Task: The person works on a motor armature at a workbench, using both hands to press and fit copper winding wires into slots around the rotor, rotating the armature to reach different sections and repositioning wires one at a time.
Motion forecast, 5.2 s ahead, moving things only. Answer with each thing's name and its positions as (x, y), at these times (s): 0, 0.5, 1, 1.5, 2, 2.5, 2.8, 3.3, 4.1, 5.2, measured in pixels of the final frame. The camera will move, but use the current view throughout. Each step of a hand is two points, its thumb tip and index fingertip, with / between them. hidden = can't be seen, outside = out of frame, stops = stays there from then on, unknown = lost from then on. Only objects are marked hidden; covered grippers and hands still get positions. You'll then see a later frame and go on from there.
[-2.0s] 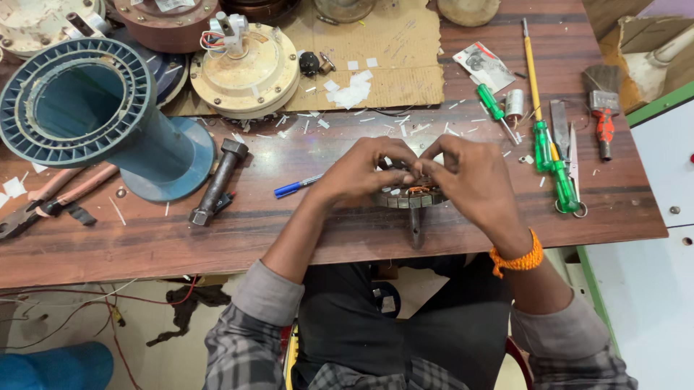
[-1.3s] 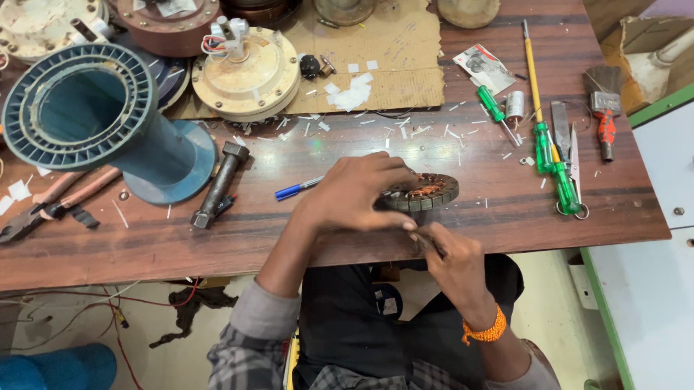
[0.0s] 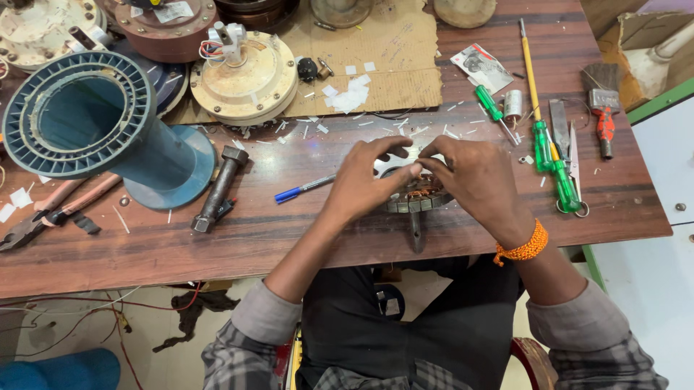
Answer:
left hand: (413, 173)/(403, 149) (398, 191)/(408, 181) (406, 225)/(404, 186) (409, 213)/(410, 183) (414, 214)/(407, 183) (425, 173)/(428, 170) (398, 191)/(408, 185) (407, 201)/(410, 185) (408, 217)/(411, 182) (397, 194)/(411, 182)
right hand: (420, 162)/(428, 155) (406, 214)/(418, 206) (419, 238)/(426, 234) (447, 212)/(450, 205) (420, 164)/(422, 157) (418, 161)/(434, 159) (409, 203)/(416, 193) (419, 230)/(425, 226) (445, 204)/(446, 198) (416, 176)/(424, 171)

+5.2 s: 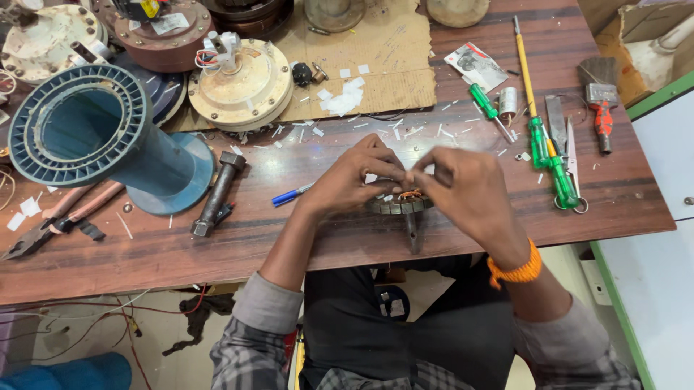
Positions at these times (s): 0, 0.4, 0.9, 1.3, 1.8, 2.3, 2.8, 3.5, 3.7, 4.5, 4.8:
left hand: (397, 194)/(410, 182) (401, 195)/(411, 181) (407, 214)/(411, 183) (408, 214)/(407, 183) (406, 177)/(395, 172) (390, 195)/(403, 185) (403, 222)/(411, 185) (411, 212)/(408, 182) (411, 216)/(411, 184) (417, 174)/(414, 151) (393, 191)/(409, 182)
right hand: (414, 176)/(422, 170) (402, 223)/(410, 216) (446, 235)/(447, 228) (435, 191)/(436, 185) (415, 165)/(424, 158) (407, 209)/(416, 199) (422, 240)/(425, 237) (426, 193)/(428, 184) (436, 205)/(440, 197) (410, 159)/(425, 151) (406, 199)/(423, 191)

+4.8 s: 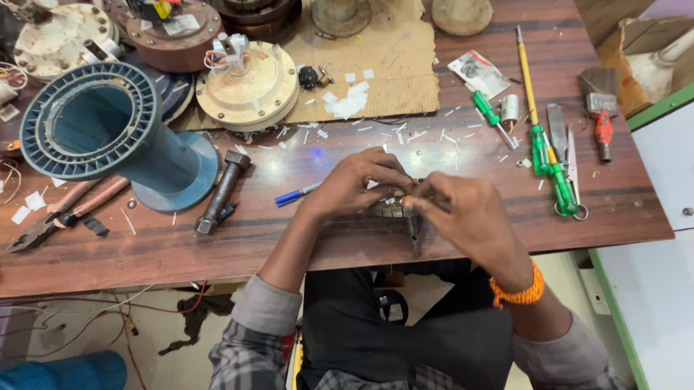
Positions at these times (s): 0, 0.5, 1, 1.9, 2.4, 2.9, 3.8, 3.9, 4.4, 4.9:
motor armature with copper windings: (411, 198) (414, 198) (412, 199) (414, 200) (414, 199) (411, 198) (380, 208) (380, 208) (380, 208) (402, 202)
left hand: (394, 195)/(410, 186) (400, 221)/(406, 193) (409, 219)/(409, 189) (423, 182)/(421, 172) (403, 200)/(415, 186) (398, 197)/(409, 188) (405, 363)/(428, 362) unknown
right hand: (408, 202)/(424, 195) (412, 236)/(417, 231) (452, 228)/(451, 219) (419, 169)/(429, 162) (414, 228)/(427, 221) (406, 233)/(407, 226) (392, 249)/(391, 244) (393, 248)/(391, 244) (391, 246)/(392, 241) (404, 236)/(405, 230)

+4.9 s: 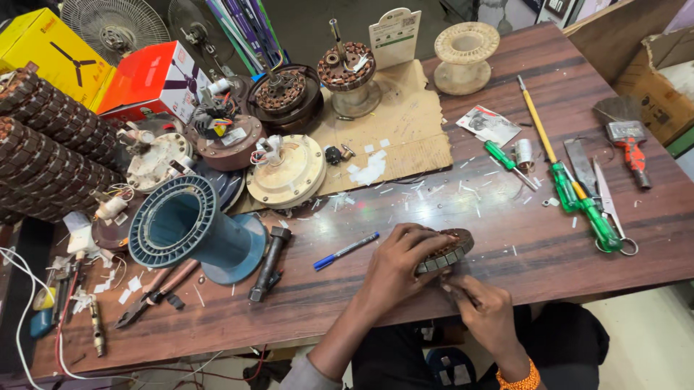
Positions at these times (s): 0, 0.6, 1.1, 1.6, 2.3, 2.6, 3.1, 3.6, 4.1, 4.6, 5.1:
motor armature with copper windings: (440, 252) (440, 263) (444, 263) (445, 257) (448, 258) (449, 254) (451, 264) (455, 264) (455, 260) (450, 260) (449, 253)
left hand: (445, 273)/(452, 236) (421, 285)/(431, 252) (435, 282)/(434, 256) (437, 250)/(426, 213) (431, 255)/(445, 243) (430, 269)/(441, 246) (440, 287)/(443, 256) (444, 277)/(443, 257) (458, 247)/(452, 220) (434, 252)/(444, 248) (438, 254)/(437, 251)
right hand: (452, 287)/(451, 281) (468, 293)/(465, 285) (462, 271)/(463, 262) (442, 227)/(452, 221) (431, 276)/(443, 266) (431, 294)/(444, 291) (495, 305)/(493, 294) (465, 248)/(466, 240) (458, 232)/(467, 225) (453, 274)/(462, 267) (446, 315)/(455, 312)

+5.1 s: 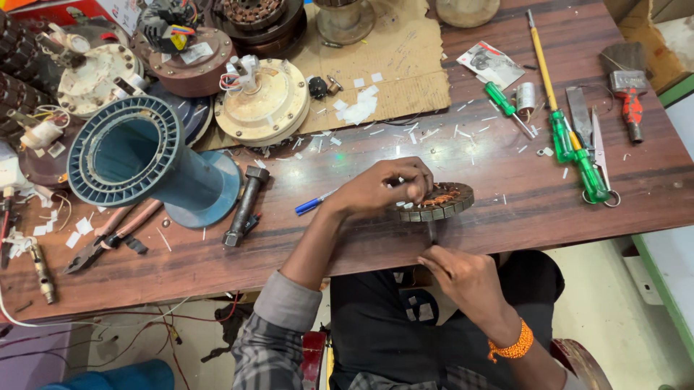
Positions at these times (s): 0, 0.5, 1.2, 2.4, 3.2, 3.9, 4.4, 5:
motor armature with copper windings: (432, 202) (429, 206) (430, 205) (428, 205) (426, 203) (427, 205) (429, 204) (406, 216)
left hand: (424, 201)/(421, 199) (422, 225)/(428, 194) (428, 231)/(424, 199) (415, 234)/(421, 197) (407, 210)/(415, 194) (433, 191)/(431, 178) (412, 204)/(422, 193) (389, 232)/(396, 202)
right hand: (422, 260)/(431, 258) (475, 239)/(469, 232) (430, 177)/(430, 172) (429, 244)/(433, 237) (439, 199)/(442, 191) (429, 177)/(439, 169) (427, 244)/(432, 238) (424, 261)/(424, 254)

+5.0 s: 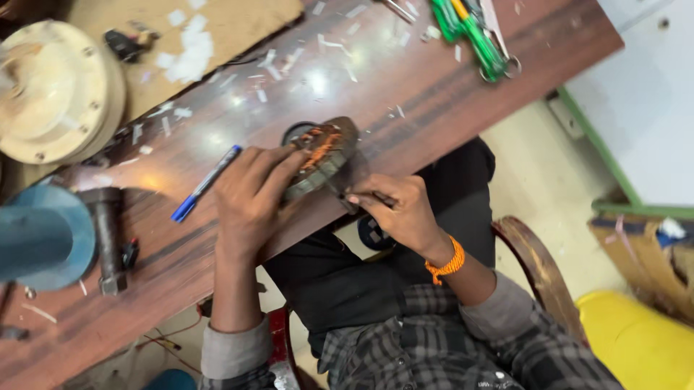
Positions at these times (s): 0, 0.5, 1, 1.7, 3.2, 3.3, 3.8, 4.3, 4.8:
motor armature with copper windings: (317, 160) (325, 152) (335, 146) (328, 147) (332, 141) (335, 141) (336, 140) (338, 139) (347, 149)
left hand: (307, 184)/(298, 151) (321, 178)/(301, 148) (329, 170)/(316, 139) (322, 130)/(321, 123) (332, 161)/(316, 143) (334, 162)/(318, 143) (321, 127)/(304, 108) (320, 145)/(325, 125) (356, 187)/(338, 144)
right hand: (356, 196)/(354, 190) (361, 176)/(360, 165) (328, 123)/(331, 114) (304, 114)/(318, 102) (350, 139)/(347, 129) (340, 122)/(338, 114) (313, 109)/(317, 98) (331, 173)/(336, 154) (369, 176)/(370, 170)

